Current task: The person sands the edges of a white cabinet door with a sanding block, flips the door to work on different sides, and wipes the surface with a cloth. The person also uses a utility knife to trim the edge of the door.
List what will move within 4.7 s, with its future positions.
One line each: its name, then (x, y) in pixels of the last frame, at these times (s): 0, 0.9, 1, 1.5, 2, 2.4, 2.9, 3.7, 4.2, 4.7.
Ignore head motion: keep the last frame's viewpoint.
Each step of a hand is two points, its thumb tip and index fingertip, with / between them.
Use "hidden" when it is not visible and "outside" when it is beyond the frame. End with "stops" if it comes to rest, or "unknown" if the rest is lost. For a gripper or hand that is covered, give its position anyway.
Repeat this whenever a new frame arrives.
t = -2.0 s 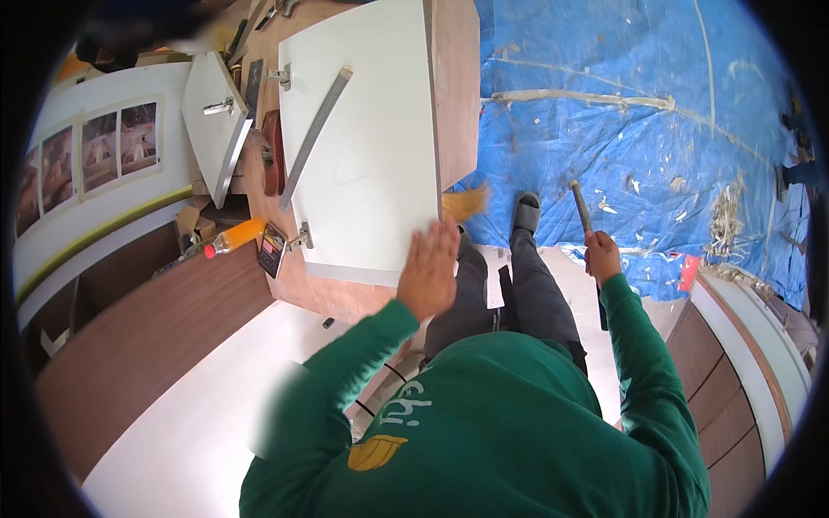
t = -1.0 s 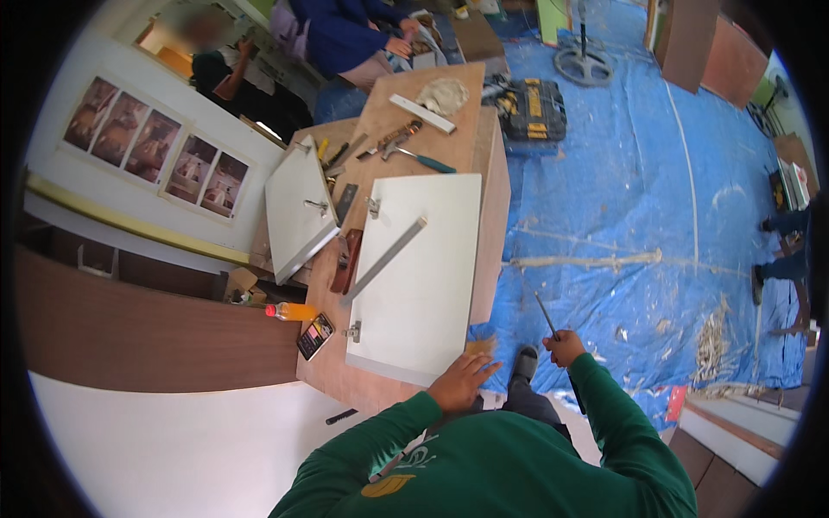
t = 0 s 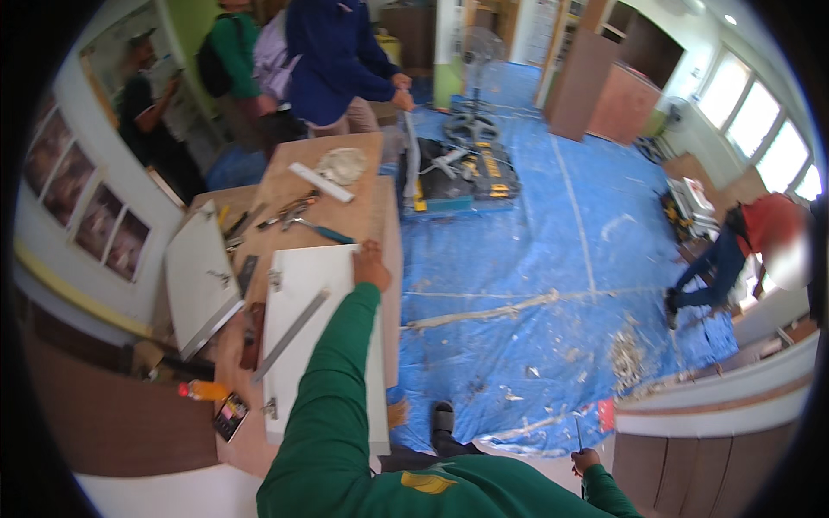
metal file with black handle: (582, 452) (579, 448) (581, 449) (536, 385) (506, 412) (529, 442) (475, 481) (514, 433) (522, 407) (528, 412)
left hand: (381, 268)/(374, 243) (395, 263)/(391, 244) (401, 289)/(397, 262) (396, 466)/(398, 442) (375, 512)/outside outside outside outside/(369, 517) (361, 497)/(357, 500) (368, 473)/(371, 477)
right hand: (571, 454)/(572, 462) (569, 454)/(572, 460) (570, 454)/(572, 461) (525, 393)/(533, 398) (501, 425)/(514, 427) (532, 458)/(532, 446) (486, 498)/(479, 481) (505, 454)/(510, 455) (511, 425)/(512, 424) (526, 421)/(520, 419)

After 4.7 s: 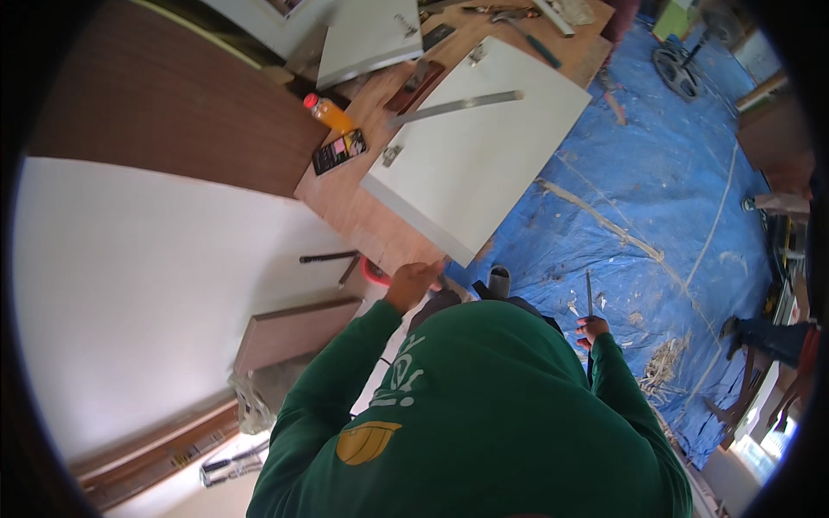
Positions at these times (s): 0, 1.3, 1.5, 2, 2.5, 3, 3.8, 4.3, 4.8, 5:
metal file with black handle: (591, 320) (606, 322) (599, 315) (591, 305) (578, 304) (559, 86) (516, 38) (533, 43) stops
steel ruler: (456, 105) (456, 105) (456, 105) (456, 105) (456, 105) (456, 105) (456, 105) (459, 106) (477, 89) (543, 96)
left hand: (441, 270)/(439, 276) (497, 293)/(498, 290) (493, 270)/(497, 241) (507, 218)/(506, 174) (489, 160)/(478, 128) (491, 160)/(479, 128) (489, 165)/(478, 135) unknown
right hand: (584, 326)/(580, 321) (599, 333)/(596, 333) (590, 315)/(592, 323) (579, 305)/(578, 313) (572, 313)/(570, 318) (583, 125)/(586, 122) (545, 54)/(544, 49) (471, 117)/(466, 107) (495, 115)/(494, 105) (540, 112)/(534, 112)

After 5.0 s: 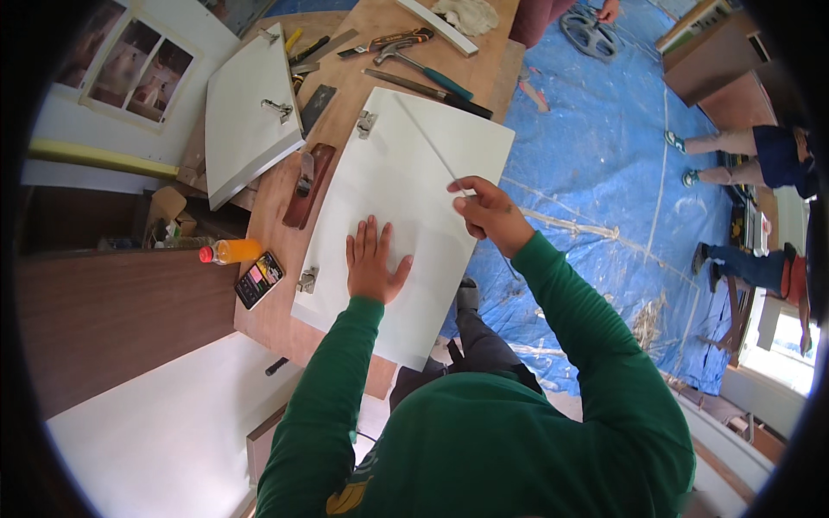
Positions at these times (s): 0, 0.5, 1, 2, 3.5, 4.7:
steel ruler: (456, 183) (511, 292) (531, 162) (473, 306) (447, 359) (450, 362)
left hand: (407, 258)/(386, 223) (411, 245)/(390, 210) (401, 246)/(384, 214) (396, 245)/(376, 212) unknown
right hand: (456, 201)/(448, 196) (504, 281)/(494, 269) (511, 157)/(510, 149) (467, 306)/(465, 297) (438, 359)/(434, 347) (440, 362)/(436, 352)

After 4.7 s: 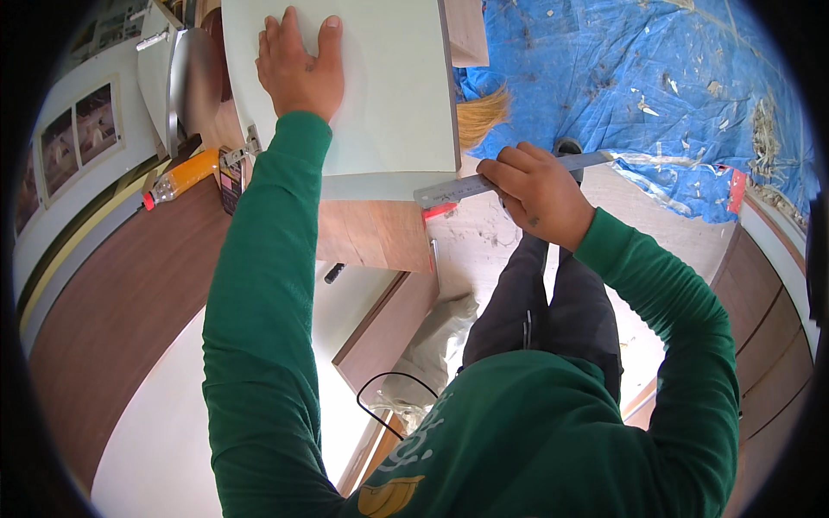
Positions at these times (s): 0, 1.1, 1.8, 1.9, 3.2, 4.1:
steel ruler: (514, 175) (491, 30) outside (494, 27) (496, 163) (502, 149)
right hand: (500, 182)/(483, 165) (470, 35)/(480, 44) outside (473, 28)/(465, 17) (445, 173)/(461, 172) (457, 176)/(475, 161)

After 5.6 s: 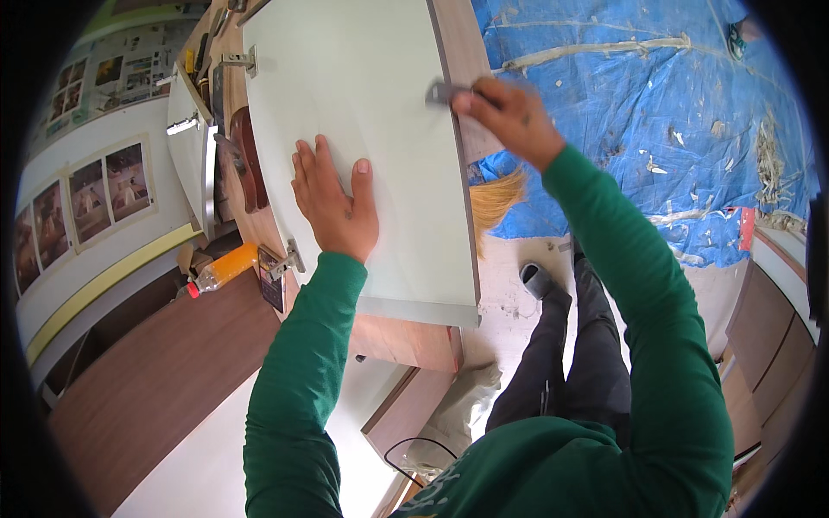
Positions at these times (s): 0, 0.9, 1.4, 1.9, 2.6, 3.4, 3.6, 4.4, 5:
steel ruler: (494, 104) (502, 216) outside (543, 190) outside outside outside outside (493, 61)
left hand: (363, 164)/(319, 140) (356, 43)/(330, 21) (384, 42)/(351, 14) (385, 42)/(350, 17) (385, 47)/(352, 19) (388, 52)/(354, 24) (386, 49)/(354, 21) (383, 49)/(348, 20) (381, 51)/(346, 22)
right hand: (452, 105)/(472, 113) (475, 251)/(489, 230) outside (495, 231)/(520, 218) outside outside (471, 113)/(492, 106) outside (448, 75)/(478, 69)

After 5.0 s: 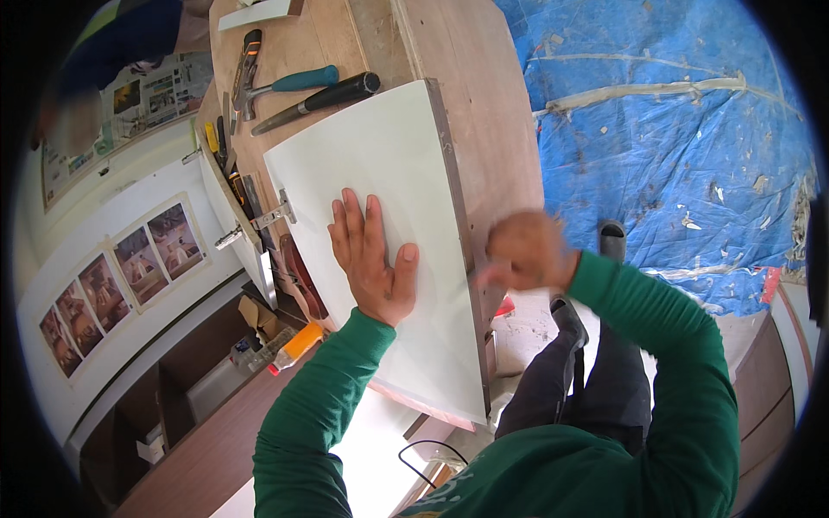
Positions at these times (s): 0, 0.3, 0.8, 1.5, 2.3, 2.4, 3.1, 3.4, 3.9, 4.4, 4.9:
steel ruler: (521, 255) (480, 21) (471, 66) (525, 126) (496, 101) (502, 115) (520, 239) (522, 274) (525, 272) (529, 270) (502, 228)
right hand: (475, 281)/(505, 260) (450, 17)/(476, 36) (424, 72)/(437, 68) (485, 112)/(501, 125) (460, 97)/(481, 104) (470, 121)/(486, 118) (477, 97)/(482, 97) (509, 277)/(492, 269) (481, 128)/(481, 115) (504, 304)/(501, 277) (471, 241)/(486, 221)

